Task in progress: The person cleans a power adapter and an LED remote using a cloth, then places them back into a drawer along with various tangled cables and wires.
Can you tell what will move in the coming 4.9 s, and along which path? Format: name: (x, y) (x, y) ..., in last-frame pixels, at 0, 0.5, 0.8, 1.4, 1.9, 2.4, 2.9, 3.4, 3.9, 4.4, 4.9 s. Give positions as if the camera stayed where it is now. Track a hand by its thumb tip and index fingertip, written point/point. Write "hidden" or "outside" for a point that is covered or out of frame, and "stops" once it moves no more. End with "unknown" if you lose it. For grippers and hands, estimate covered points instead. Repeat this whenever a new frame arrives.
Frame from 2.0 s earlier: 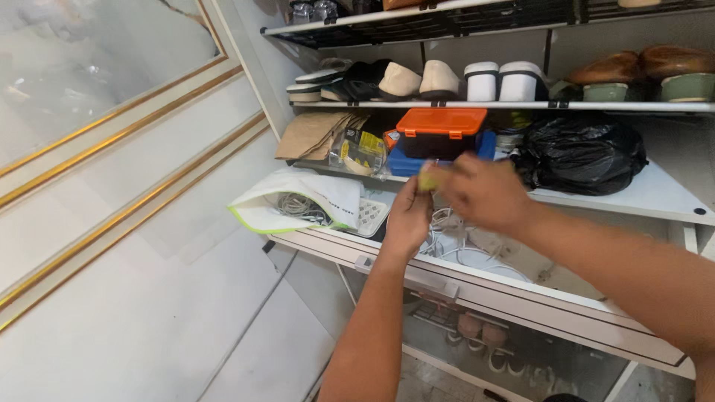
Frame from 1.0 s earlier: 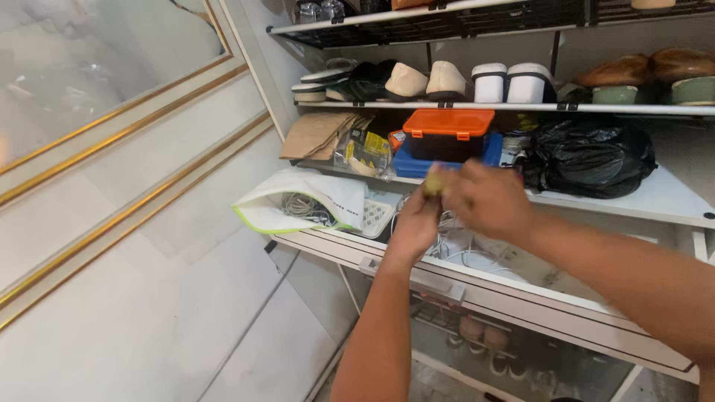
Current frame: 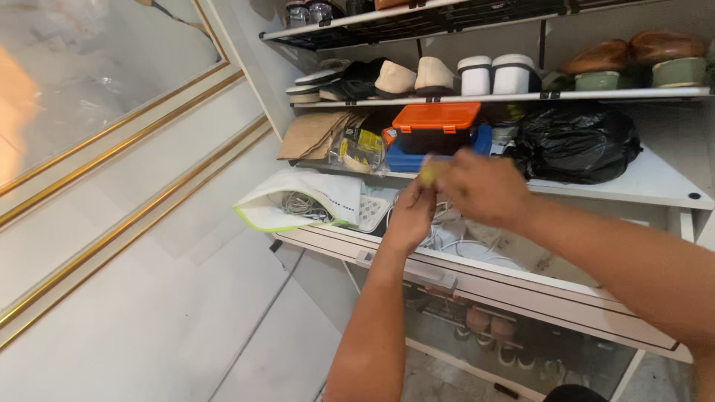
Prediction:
olive green cloth: (428, 174) (442, 157) (432, 165) (398, 183) (385, 183) (377, 207) (375, 214) (391, 203) (376, 242) (354, 190) (403, 249)
short red cable: (434, 177) (434, 174) (432, 177) (409, 183) (385, 189) (344, 177) (335, 178) (348, 191) (319, 183) (331, 182) (309, 192)
left hand: (431, 187)/(442, 181) (432, 184)/(441, 194) (430, 185)/(439, 188) (407, 193)/(408, 192) (385, 196)/(387, 187) (321, 156)/(335, 157) (311, 160)/(326, 168) (306, 166)/(336, 158) (290, 162)/(317, 147) (354, 178)/(348, 143) (275, 175)/(290, 148)
right hand: (440, 186)/(434, 176) (452, 169)/(445, 146) (444, 174)/(435, 151) (411, 190)/(403, 168) (399, 185)/(390, 172) (388, 221)/(384, 204) (388, 216)/(379, 200) (396, 195)/(401, 182) (365, 223)/(370, 210) (361, 186)/(371, 184) (400, 233)/(408, 224)

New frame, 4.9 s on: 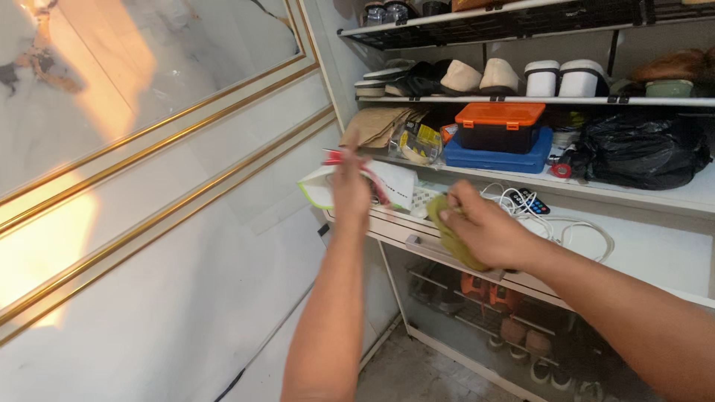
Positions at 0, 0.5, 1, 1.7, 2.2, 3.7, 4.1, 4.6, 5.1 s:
olive green cloth: (449, 228) (397, 224) (481, 95) (512, 102) stops
short red cable: (366, 171) (370, 186) (420, 171) (402, 178) (402, 145) (401, 184) (387, 168) (399, 187) (383, 181)
left hand: (343, 149)/(354, 131) (347, 151)/(350, 133) (411, 143)/(422, 133) (383, 167)/(393, 147) (376, 197)/(377, 181) (399, 195)/(413, 194) (373, 182)/(388, 178) (393, 184)/(402, 179) (366, 168)/(382, 164)
right hand: (445, 218)/(453, 211) (395, 208)/(402, 203) (474, 112)/(474, 93) (405, 191)/(410, 185) (418, 133)/(412, 140) (421, 175)/(404, 172) (424, 139)/(416, 131) (439, 197)/(413, 187) (445, 207)/(422, 200)

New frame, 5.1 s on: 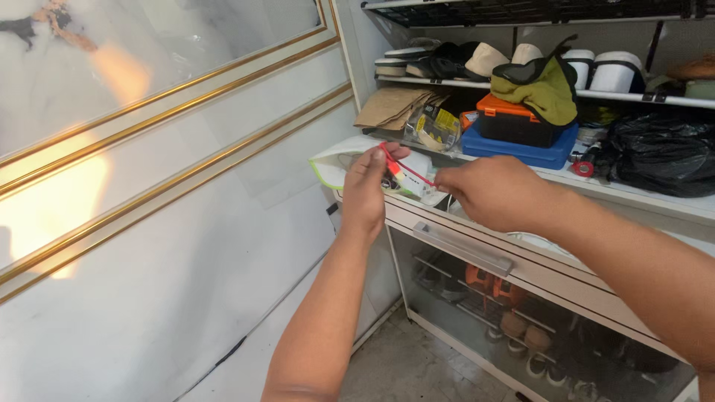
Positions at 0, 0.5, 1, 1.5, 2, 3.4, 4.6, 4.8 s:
short red cable: (397, 165) (420, 168) (419, 176) (419, 180) (415, 183) (355, 169) (379, 175) (383, 176)
white pouch with green trim: (349, 163) (349, 163) (349, 163) (349, 163) (349, 163) (349, 163) (367, 159) (376, 162)
left hand: (380, 151)/(397, 146) (411, 164)/(429, 166) (416, 163)/(430, 162) (412, 168)/(430, 169) (422, 168)/(425, 177) (362, 174)/(355, 156) (389, 168)/(383, 166) (372, 165)/(369, 163)
right hand: (460, 196)/(436, 188) (445, 147)/(437, 139) (449, 198)/(439, 183) (440, 204)/(437, 192) (439, 200)/(429, 188) (360, 152)/(371, 156) (399, 149)/(408, 154) (410, 150)/(420, 150)

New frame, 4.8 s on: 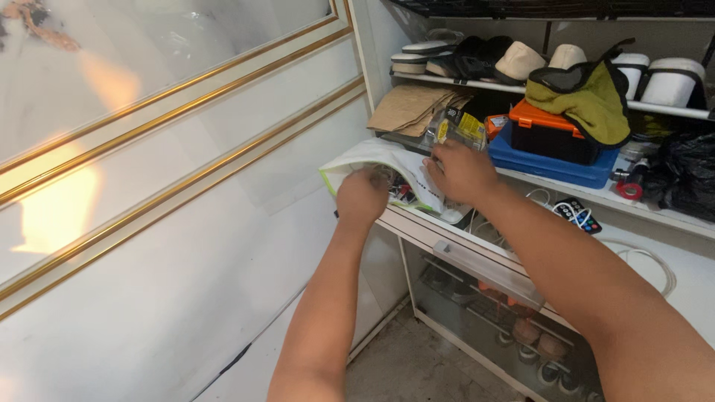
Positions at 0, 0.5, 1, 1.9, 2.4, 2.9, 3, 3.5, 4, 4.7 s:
olive green cloth: (584, 100) (584, 100) (584, 100) (584, 100) (584, 100) (584, 100) (584, 100) (584, 100) (584, 100) (548, 87)
black LED remote: (578, 217) (578, 217) (578, 217) (578, 217) (578, 217) (539, 221) (536, 217) (544, 218) (548, 205) (509, 165)
tangled white cables with adapters: (534, 210) (534, 210) (537, 240) (501, 213) (511, 222) (525, 223) (525, 223) (539, 239) (548, 248) (592, 281)
left hand: (382, 177)/(378, 173) (486, 185)/(484, 174) (512, 236)/(503, 225) (470, 173)/(472, 174) (484, 193)/(479, 193) (486, 195)/(473, 180) (494, 196)/(482, 174) (511, 219)/(503, 214) (518, 194)/(516, 191) (483, 164)/(482, 158)
right hand: (426, 162)/(437, 160) (499, 175)/(490, 168) (555, 248)/(531, 207) (538, 254)/(529, 222) (537, 230)/(549, 226) (537, 210)/(538, 234) (534, 213)/(543, 240) (539, 227)/(545, 226) (554, 210)/(561, 183) (553, 98)/(582, 58)

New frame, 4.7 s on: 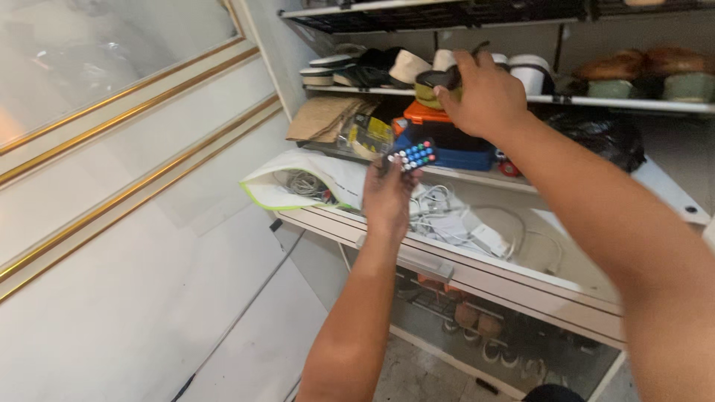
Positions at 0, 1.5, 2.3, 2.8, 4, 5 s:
olive green cloth: (438, 87) (390, 169) (401, 185) (382, 160) (369, 187) (363, 189)
black LED remote: (413, 156) (394, 149) (383, 208) hidden hidden hidden
left hand: (396, 159)/(396, 154) (373, 179)/(385, 155) (369, 190)/(391, 175) (361, 189)/(384, 173) (328, 194)/(374, 169) (323, 204)/(368, 191)
right hand: (441, 96)/(458, 61) (383, 201)/(400, 205) (402, 158)/(390, 180) (376, 193)/(374, 181) (363, 218)/(367, 205) (354, 213)/(359, 215)

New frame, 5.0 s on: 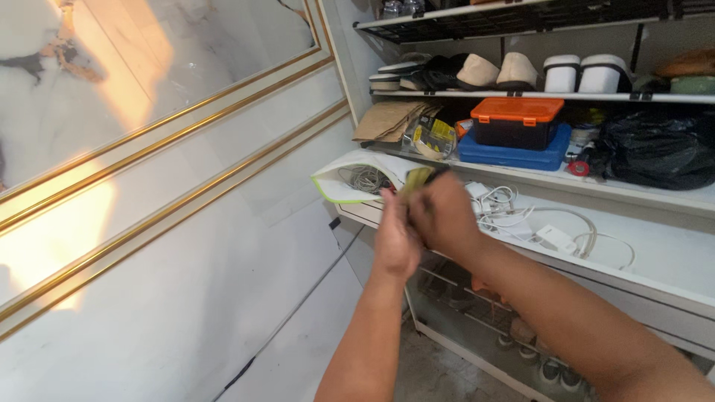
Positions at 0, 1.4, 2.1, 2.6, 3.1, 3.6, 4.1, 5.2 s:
olive green cloth: (417, 182) (413, 183) (389, 202) (396, 192) (392, 189) (420, 192) (444, 157) (422, 144)
black LED remote: hidden hidden (400, 183) (385, 192) (376, 182) (400, 197) (421, 187) (351, 186)
left hand: (380, 191)/(422, 184) (378, 181)/(420, 159) (355, 190)/(406, 165) (381, 194)/(407, 186) (367, 186)/(386, 184) (379, 181)/(393, 179) (407, 187)/(425, 175) (352, 187)/(349, 178)
right hand: (410, 200)/(415, 202) (415, 199)/(421, 197) (387, 224)/(394, 216) (402, 188)/(407, 191) (399, 206)/(404, 193) (416, 206)/(424, 200) (428, 175)/(435, 174) (416, 131)/(426, 130)

